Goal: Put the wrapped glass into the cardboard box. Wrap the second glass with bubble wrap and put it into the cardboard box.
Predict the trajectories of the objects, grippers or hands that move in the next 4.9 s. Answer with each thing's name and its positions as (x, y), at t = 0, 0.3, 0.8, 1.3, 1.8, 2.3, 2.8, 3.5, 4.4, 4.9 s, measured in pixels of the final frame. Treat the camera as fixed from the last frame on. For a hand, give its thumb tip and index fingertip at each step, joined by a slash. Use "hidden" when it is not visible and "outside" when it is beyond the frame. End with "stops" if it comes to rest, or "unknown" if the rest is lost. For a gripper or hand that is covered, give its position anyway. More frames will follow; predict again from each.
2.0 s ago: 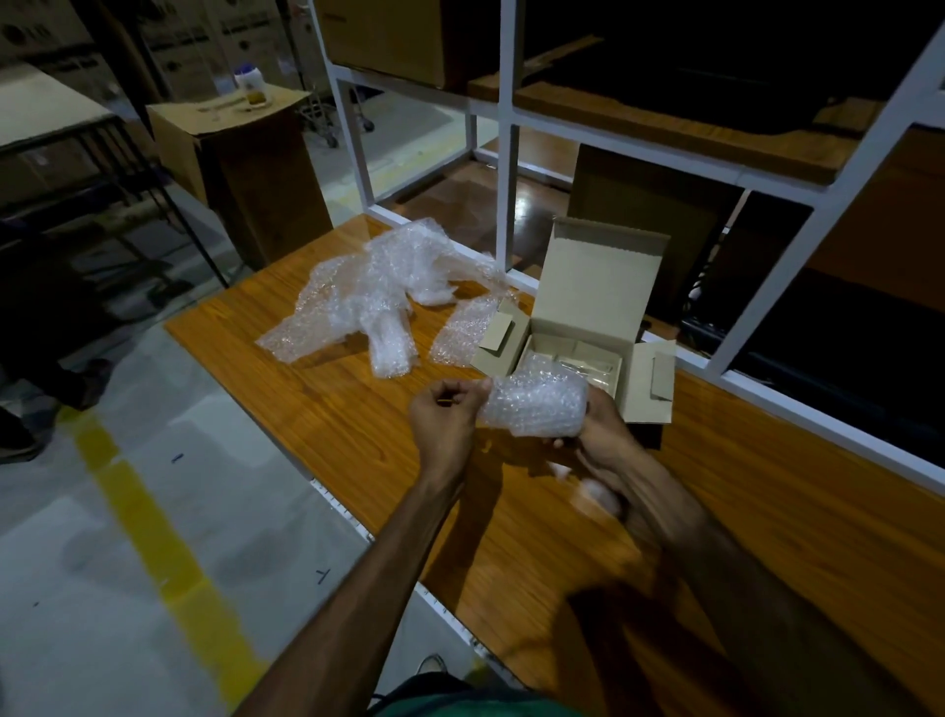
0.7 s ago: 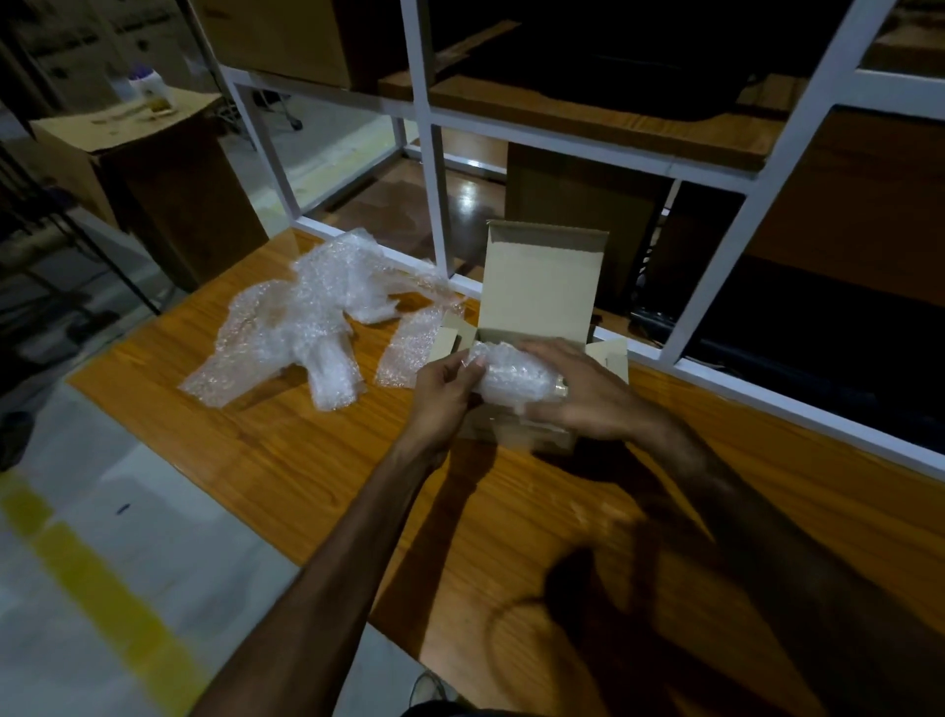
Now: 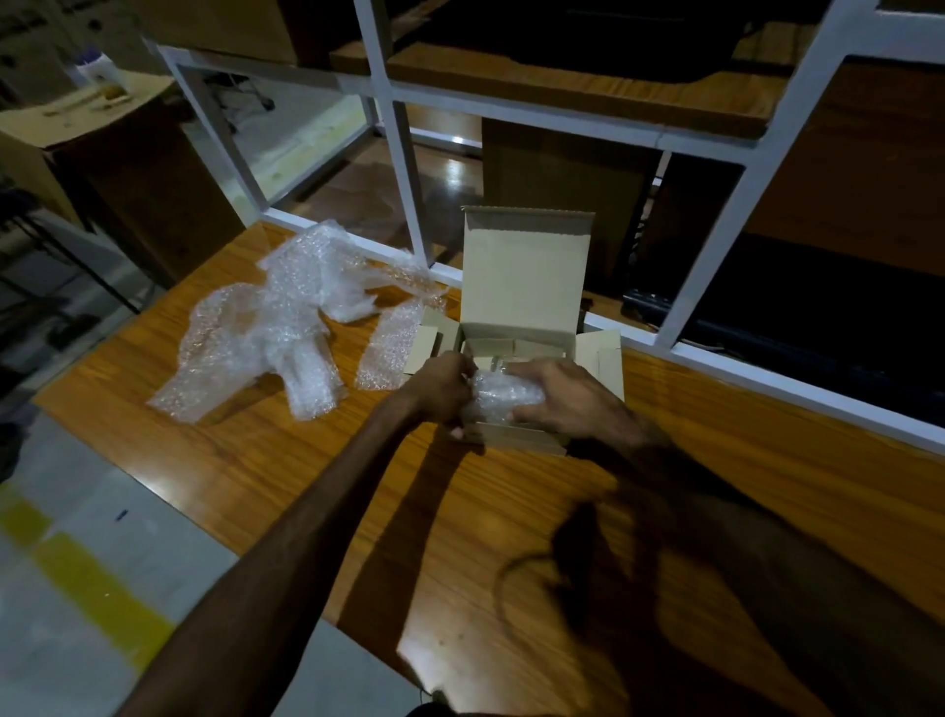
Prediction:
long bubble wrap sheet: (307, 375) (307, 375) (307, 375) (307, 375) (307, 375) (307, 375) (307, 375) (307, 375) (344, 354) (366, 411)
left hand: (464, 391)/(471, 383) (463, 399)/(467, 381) (466, 393)/(465, 372) (492, 388)/(475, 384) (502, 404)/(490, 397) (506, 407)/(494, 396) (483, 410)/(485, 394) (322, 416)/(322, 402) (281, 366)/(283, 364) (324, 473)/(328, 445)
right hand: (506, 412)/(502, 373) (496, 414)/(500, 386) (498, 388)/(512, 389) (502, 381)/(512, 397) (512, 381)/(515, 383) (520, 405)/(525, 380) (521, 403)/(523, 379) (380, 431)/(375, 426) (345, 368)/(368, 341) (348, 403)/(343, 417)

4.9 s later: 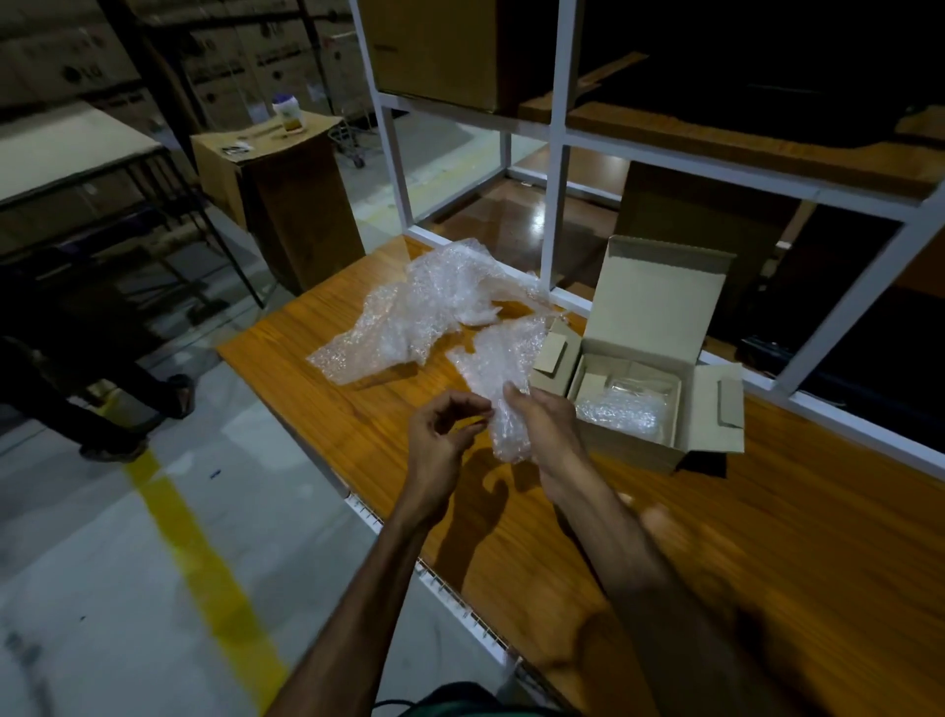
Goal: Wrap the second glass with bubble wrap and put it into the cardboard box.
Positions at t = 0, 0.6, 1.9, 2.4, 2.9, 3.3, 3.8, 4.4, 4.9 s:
long bubble wrap sheet: (506, 392) (539, 439) (558, 493) (547, 506) (547, 501) (534, 488) (534, 490) (539, 508) (539, 508)
left hand: (476, 431)/(483, 408) (490, 444)/(489, 437) (472, 413)/(465, 429) (424, 380)/(415, 388) (543, 501)/(532, 467) (522, 463)/(501, 419) (491, 429)/(461, 397) (515, 495)/(500, 476) (515, 492)/(494, 470)
right hand: (507, 375)/(497, 388) (599, 454)/(581, 457) (634, 547)/(623, 556) (660, 610)/(673, 613) (556, 515)/(550, 476) (553, 529)/(560, 481) (592, 555)/(595, 505) (662, 370)/(671, 367) (649, 370)/(658, 358)

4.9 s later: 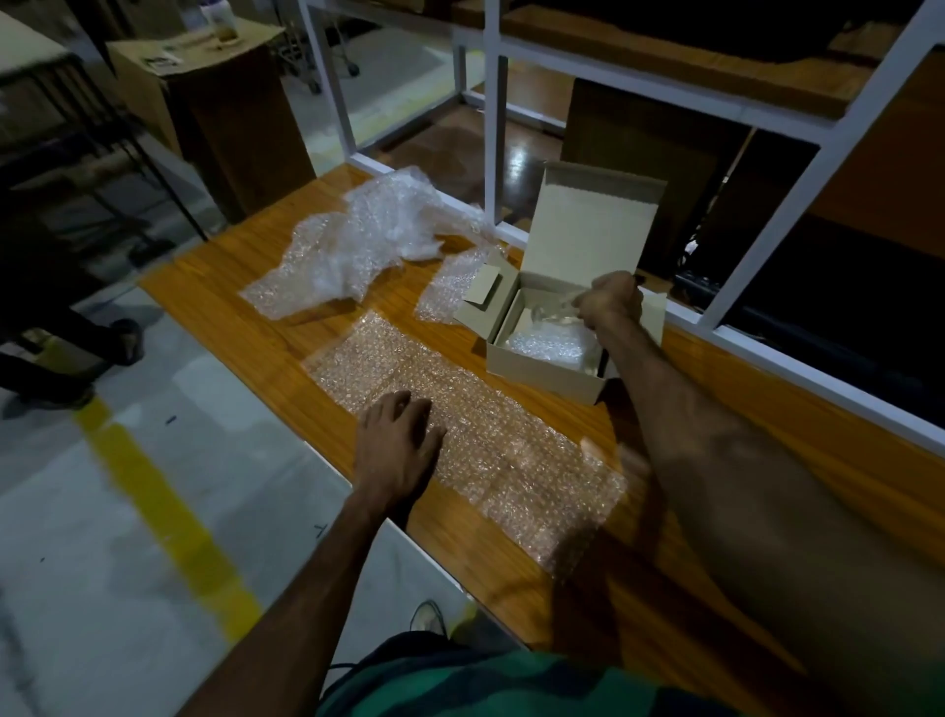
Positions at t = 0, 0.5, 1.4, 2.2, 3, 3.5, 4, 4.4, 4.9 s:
long bubble wrap sheet: (467, 435) (467, 435) (453, 452) (481, 473) (484, 474) (478, 474) (480, 470) (490, 475) (500, 476)
clear drinking glass: (558, 310) (487, 370) (418, 396) hidden hidden hidden hidden hidden hidden
left hand: (442, 420)/(425, 401) (421, 415)/(418, 408) (362, 350)/(349, 344) (419, 400)/(425, 410) (432, 412)/(409, 374) (437, 401)/(414, 378) (426, 402)/(415, 385) (438, 426)/(424, 390) (454, 449)/(433, 421)
right hand: (581, 304)/(590, 292) (507, 337)/(520, 325) (436, 381)/(443, 371) (441, 378)/(441, 377) (451, 398)/(449, 393) (428, 370)/(428, 359) (424, 417)/(419, 382) (446, 413)/(443, 390) (451, 431)/(450, 403)

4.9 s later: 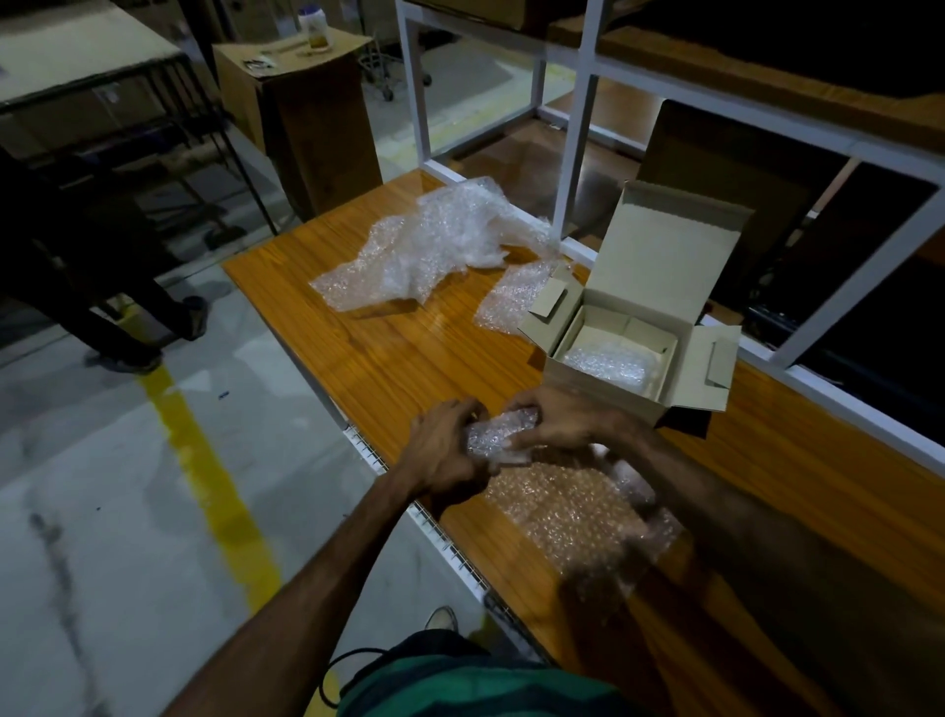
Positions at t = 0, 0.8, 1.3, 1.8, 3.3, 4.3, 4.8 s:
long bubble wrap sheet: (548, 491) (552, 478) (547, 463) (532, 441) (536, 416) (528, 390) (521, 397)
left hand: (506, 458)/(485, 427) (512, 470)/(502, 437) (503, 438)/(501, 400) (519, 418)/(517, 398) (519, 387)/(526, 408) (530, 395)/(528, 364) (523, 400)/(532, 373)
right hand: (504, 440)/(503, 411) (509, 444)/(514, 418) (520, 407)/(517, 398) (534, 428)/(524, 395) (536, 398)/(528, 374) (550, 365)/(545, 343) (551, 387)/(539, 365)

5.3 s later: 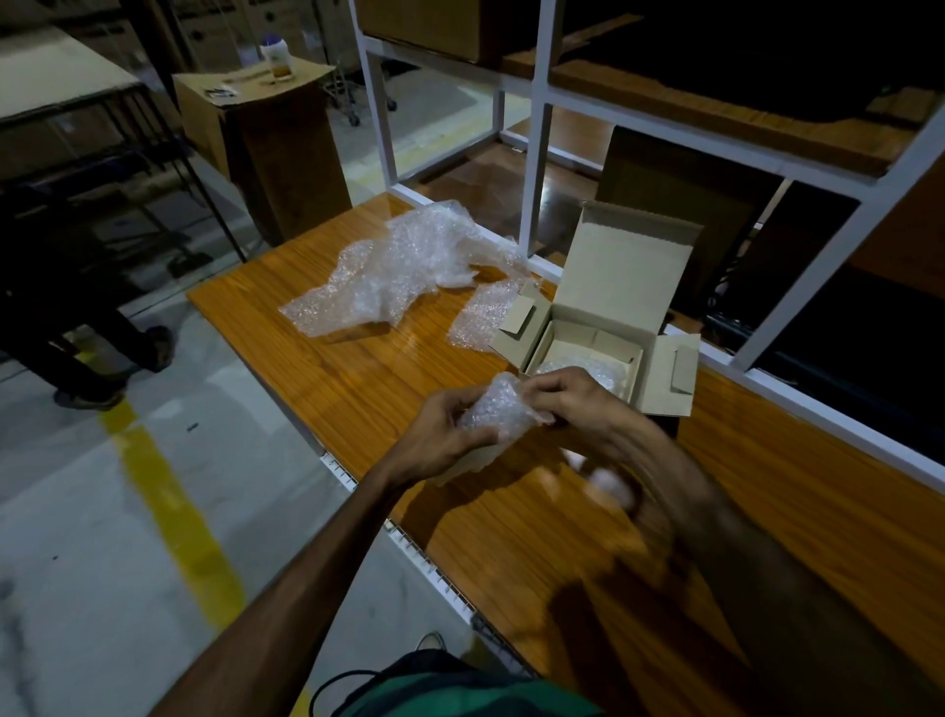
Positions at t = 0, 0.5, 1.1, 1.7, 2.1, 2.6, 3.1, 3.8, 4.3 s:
long bubble wrap sheet: (495, 417) (484, 407) (498, 407) (512, 411) (515, 417) (515, 410) (519, 395) (518, 391) (523, 379)
left hand: (502, 427)/(508, 390) (491, 413)/(497, 381) (502, 423)/(506, 377) (515, 425)/(522, 376) (525, 416)/(530, 407) (526, 413)/(527, 401) (534, 397)/(529, 380) (483, 391)/(481, 372) (487, 367)/(476, 363)
right hand: (518, 401)/(511, 404) (545, 407)/(514, 387) (519, 389)/(535, 370) (533, 411)/(528, 400) (528, 404)/(523, 390) (537, 389)/(520, 377) (542, 369)/(530, 371) (559, 371)/(550, 368) (570, 362)/(551, 363)

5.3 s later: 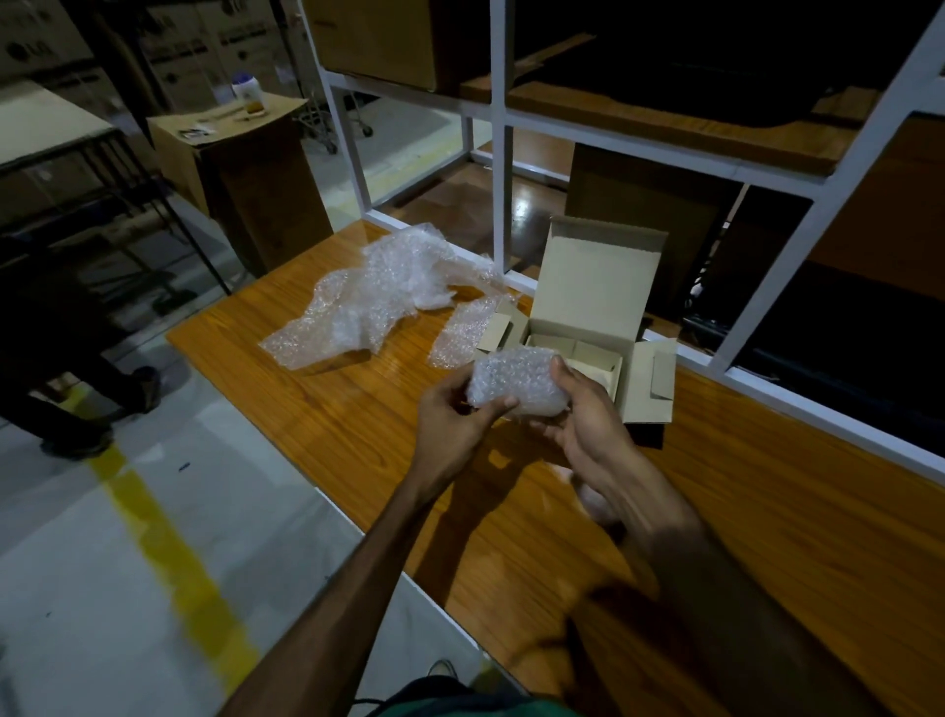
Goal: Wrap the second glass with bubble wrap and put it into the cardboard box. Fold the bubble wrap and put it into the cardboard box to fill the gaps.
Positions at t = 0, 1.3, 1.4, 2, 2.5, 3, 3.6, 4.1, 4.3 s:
long bubble wrap sheet: (518, 381) (573, 353) (571, 356) stops
small bubble wrap piece: (465, 331) (465, 331) (465, 331) (465, 331) (465, 331) (465, 331) (462, 329) (422, 389) (414, 382)
left hand: (510, 394)/(494, 361) (552, 346)/(553, 353) (550, 357)/(552, 366) (546, 343)/(547, 340) (518, 414)/(522, 414) (450, 372)/(450, 361) (428, 343)/(432, 345) (381, 393)/(378, 392) (364, 396)/(363, 391)
right hand: (556, 359)/(538, 362) (579, 351)/(596, 355) (578, 352)/(595, 356) (598, 349)/(605, 338) (582, 417)/(578, 415) (496, 408)/(489, 402) (506, 390)/(497, 386) (405, 411)/(462, 347) (405, 412)/(464, 353)

